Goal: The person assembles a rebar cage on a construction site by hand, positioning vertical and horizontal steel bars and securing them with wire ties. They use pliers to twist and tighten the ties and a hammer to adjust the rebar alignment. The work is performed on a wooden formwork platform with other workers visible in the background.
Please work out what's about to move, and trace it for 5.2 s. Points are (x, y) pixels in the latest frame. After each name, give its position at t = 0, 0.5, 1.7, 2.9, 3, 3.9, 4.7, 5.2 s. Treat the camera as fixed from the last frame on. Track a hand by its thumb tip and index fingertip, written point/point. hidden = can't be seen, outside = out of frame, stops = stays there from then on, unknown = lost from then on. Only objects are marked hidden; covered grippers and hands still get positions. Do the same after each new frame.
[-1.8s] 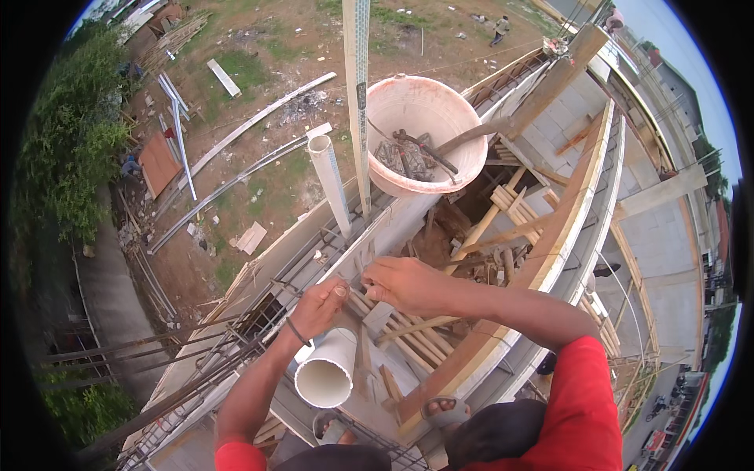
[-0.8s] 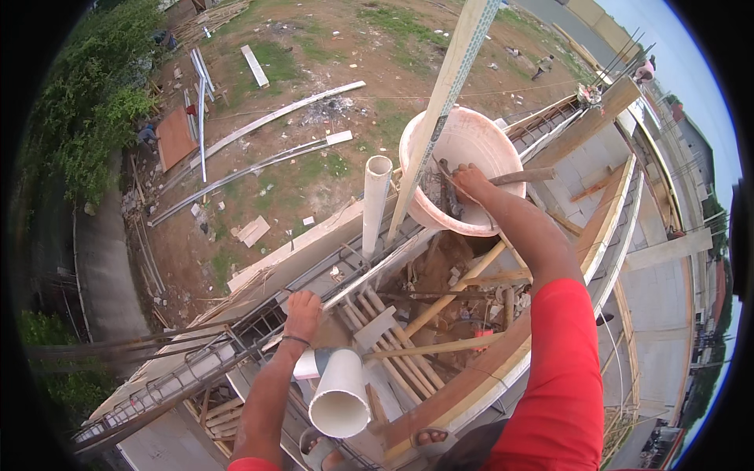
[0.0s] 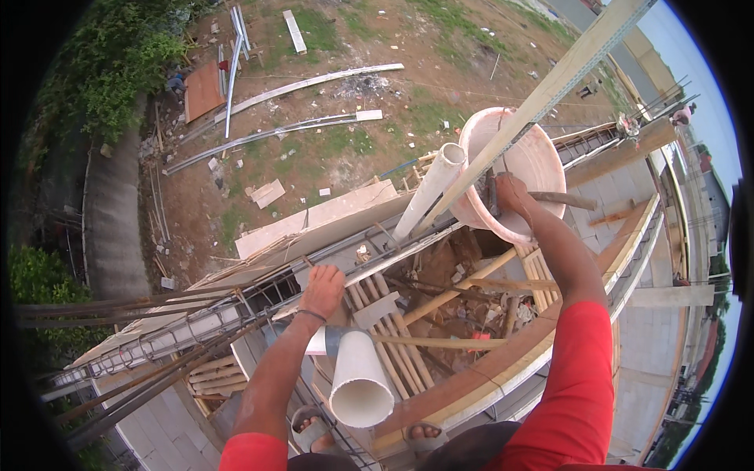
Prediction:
wooden-handled hatchet: (538, 197) (515, 203) (588, 276) (342, 233) (345, 233) (329, 242) (323, 239) (330, 231)
left hand: (342, 286)/(341, 281) (336, 284)/(336, 280) (343, 323)/(342, 313) (307, 240)/(306, 241) (298, 225)/(294, 223) (307, 226)/(305, 222) (307, 226)/(304, 222) (283, 237)/(280, 219)
right hand: (497, 191)/(499, 188) (524, 203)/(525, 203) (537, 355)/(540, 338) (356, 270)/(360, 246) (358, 270)/(364, 244) (348, 276)/(352, 251) (341, 271)/(345, 244) (339, 269)/(344, 241)

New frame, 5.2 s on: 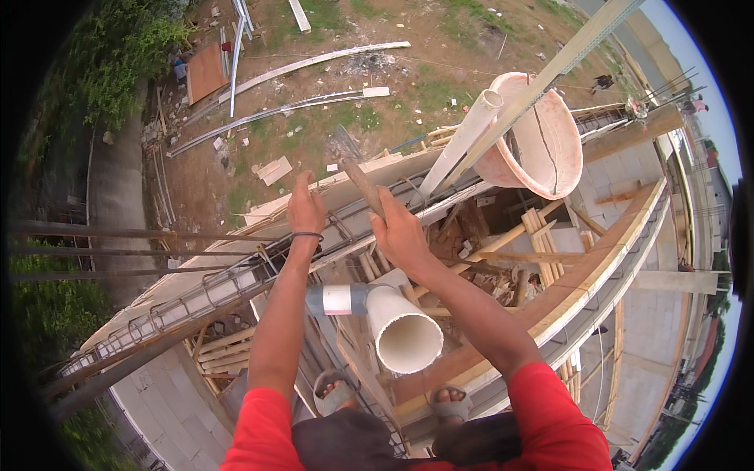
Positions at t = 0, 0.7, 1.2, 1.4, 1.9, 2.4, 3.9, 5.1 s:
wooden-handled hatchet: (363, 183) (572, 197) (540, 153) (540, 159) (556, 178) stops
thin tie wire: hidden hidden hidden hidden (408, 172) (365, 190) (326, 213) (319, 198)
left hand: (312, 191)/(309, 173) (309, 194)/(309, 196) (347, 187)/(344, 197) (336, 167)/(338, 179) (376, 155)/(370, 167) (310, 131)/(308, 145) (322, 264)/(320, 271) (313, 236)/(318, 228)
right hand: (374, 218)/(379, 191) (547, 237)/(556, 209) (557, 147)/(557, 150) (552, 135)/(554, 135) (441, 195)/(433, 197) (421, 243)/(421, 227) (340, 165)/(341, 162) (349, 149)/(344, 143)

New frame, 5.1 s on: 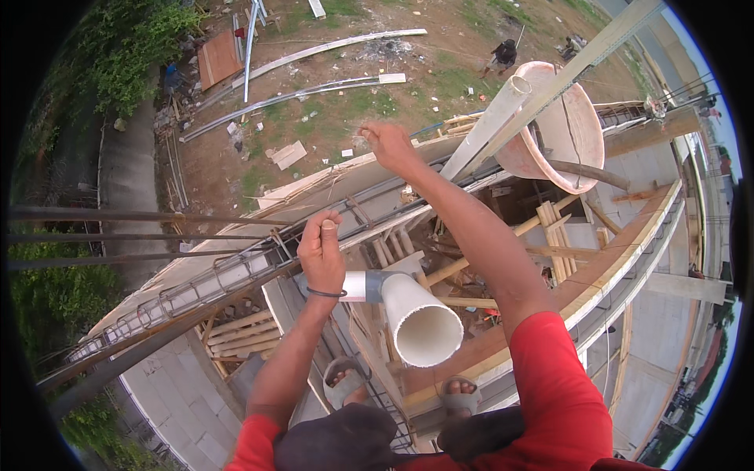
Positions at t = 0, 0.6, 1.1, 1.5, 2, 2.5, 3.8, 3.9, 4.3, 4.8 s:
thin tie wire: (335, 183) (361, 263) (370, 233) (373, 214) (367, 211) (353, 217) (356, 180) (361, 180) (347, 177) (340, 181)
left hand: (328, 221)/(333, 213) (323, 305)/(322, 300) (362, 242)/(364, 237) (355, 233)/(360, 236) (347, 229)/(353, 231) (360, 227)/(368, 227) (349, 192)/(352, 188) (349, 193)/(352, 190) (343, 194)/(347, 189) (346, 200)/(349, 191)
right hand: (365, 133)/(360, 127) (424, 219)/(432, 218) (394, 224)/(393, 214) (406, 221)/(400, 204) (399, 215)/(388, 195) (389, 227)/(378, 216) (351, 158)/(351, 157) (353, 157)/(353, 157) (366, 176)/(368, 175) (346, 162)/(348, 160)

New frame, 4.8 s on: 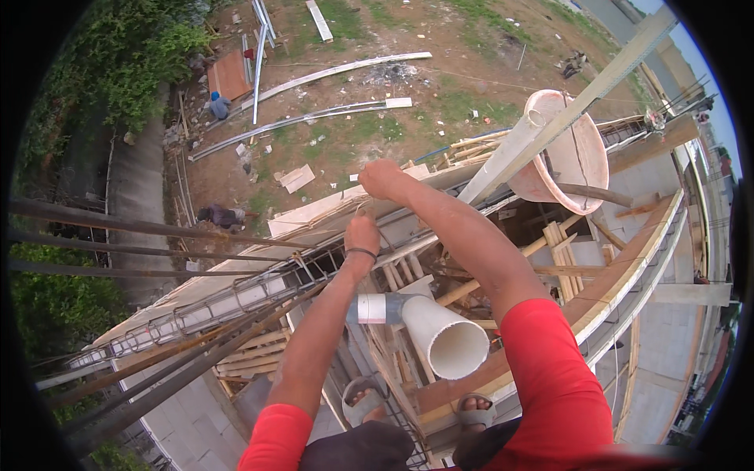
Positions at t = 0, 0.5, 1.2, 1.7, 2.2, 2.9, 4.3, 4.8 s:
wooden-handled hatchet: (582, 191) (582, 191) (582, 191) (582, 191) (582, 191) (582, 191) (600, 179) (587, 308)
thin tie wire: (364, 204) (351, 210) (352, 229) (354, 231) (352, 219) (356, 232) hidden hidden
left hand: (370, 222)/(373, 214) (355, 249)/(351, 243) (354, 289)/(353, 286) (365, 295)/(362, 291) (368, 256)/(357, 255) (372, 287)/(369, 286) (380, 262)/(388, 270) (390, 260)/(387, 267)
right hand: (371, 185)/(372, 183) (390, 180)/(392, 181) (385, 263)/(390, 224) (383, 267)/(385, 230) (382, 266)/(383, 229) (384, 267)/(385, 229) (634, 205)/(642, 215) (540, 310)/(540, 299)

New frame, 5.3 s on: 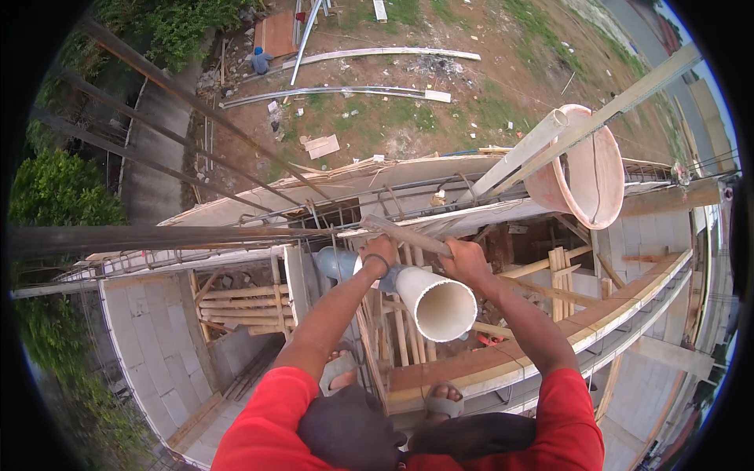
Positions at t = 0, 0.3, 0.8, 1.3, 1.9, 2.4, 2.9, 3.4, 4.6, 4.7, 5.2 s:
wooden-handled hatchet: (406, 235) (404, 237) (605, 229) (595, 181) (598, 180) (598, 180) (598, 180) (598, 180) (698, 306) (683, 362) outside
pale pink plastic bucket: (576, 166) (576, 166) (576, 166) (576, 166) (576, 166) (576, 166) (576, 166) (576, 166) (692, 301) (677, 361) outside
left hand: (394, 239)/(388, 244) (390, 242)/(383, 246) (373, 262)/(371, 253) (409, 247)/(411, 242) (450, 293)/(437, 282) (450, 289)/(436, 281) (446, 287)/(434, 278) (438, 285)/(422, 277) (458, 237)/(439, 217) (591, 128)/(557, 95) (650, 21)/outside
right hand: (442, 258)/(448, 251) (434, 261)/(440, 253) (561, 271)/(574, 267) (615, 186)/(620, 182) (481, 369)/(481, 371) outside outside (551, 408)/(554, 404) unknown

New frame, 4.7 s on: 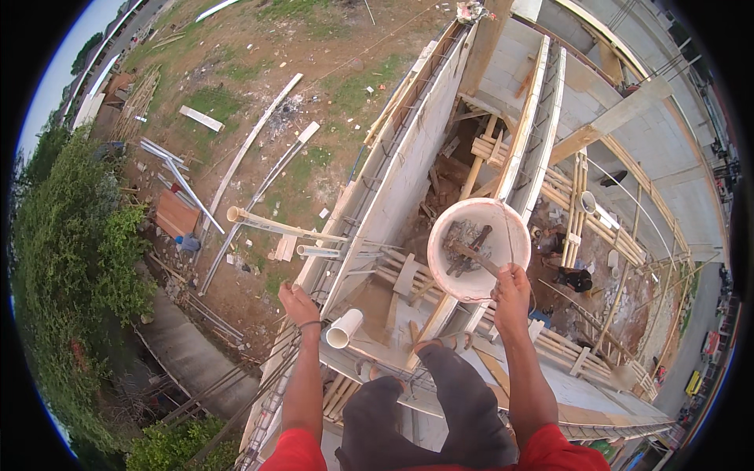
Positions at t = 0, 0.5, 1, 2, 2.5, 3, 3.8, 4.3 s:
wooden-handled hatchet: (472, 254) (549, 369) (542, 406) (589, 345) (607, 324) (600, 343) (615, 289) (621, 264)
pale pink plastic bucket: (478, 250) (553, 363) (547, 399) (588, 333) (609, 315) (602, 331) (615, 278) (622, 255)
left hand: (296, 287)/(285, 282) (256, 212)/(241, 206) (261, 213)/(246, 202) (240, 227)/(223, 215) (247, 226)/(232, 219) (244, 232)/(240, 235) (261, 236)/(230, 235) (250, 97)/(233, 111)
right hand: (503, 265)/(501, 270) (569, 367)/(563, 370) (573, 409)/(566, 413) (619, 349)/(612, 355) (639, 339)/(634, 344) (634, 338)/(626, 344) (642, 292)/(637, 298) (653, 276)/(646, 278)

